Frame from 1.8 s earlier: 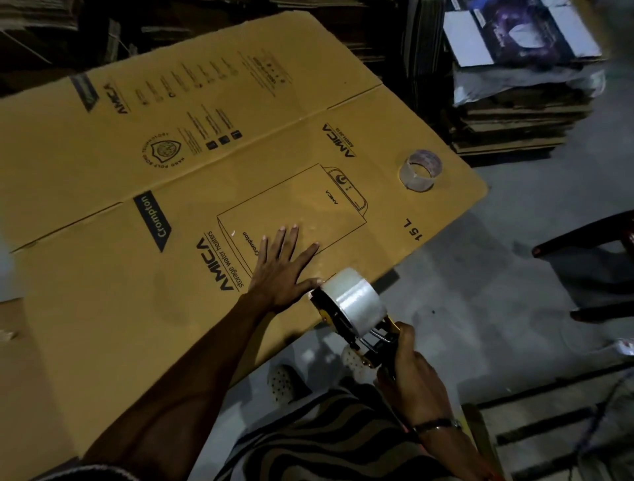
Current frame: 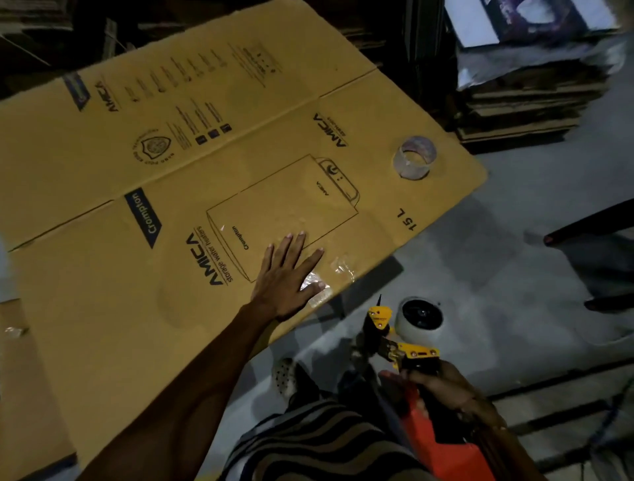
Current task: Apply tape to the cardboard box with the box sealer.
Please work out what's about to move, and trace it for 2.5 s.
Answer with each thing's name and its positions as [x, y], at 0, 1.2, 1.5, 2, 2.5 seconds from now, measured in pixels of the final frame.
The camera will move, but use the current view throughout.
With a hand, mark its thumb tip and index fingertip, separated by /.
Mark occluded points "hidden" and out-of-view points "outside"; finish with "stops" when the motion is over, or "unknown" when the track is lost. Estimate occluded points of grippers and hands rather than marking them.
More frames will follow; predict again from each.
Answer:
yellow and black tape dispenser: [401, 342] [331, 249] [302, 203] [274, 156] [269, 152]
left hand: [324, 281]/[320, 246] [291, 194]/[299, 218] [261, 175]/[268, 193] [242, 159]/[243, 165] [242, 164]/[243, 167]
right hand: [403, 381]/[402, 383] [349, 278]/[348, 278] [324, 224]/[325, 218] [308, 166]/[297, 142] [303, 158]/[291, 137]

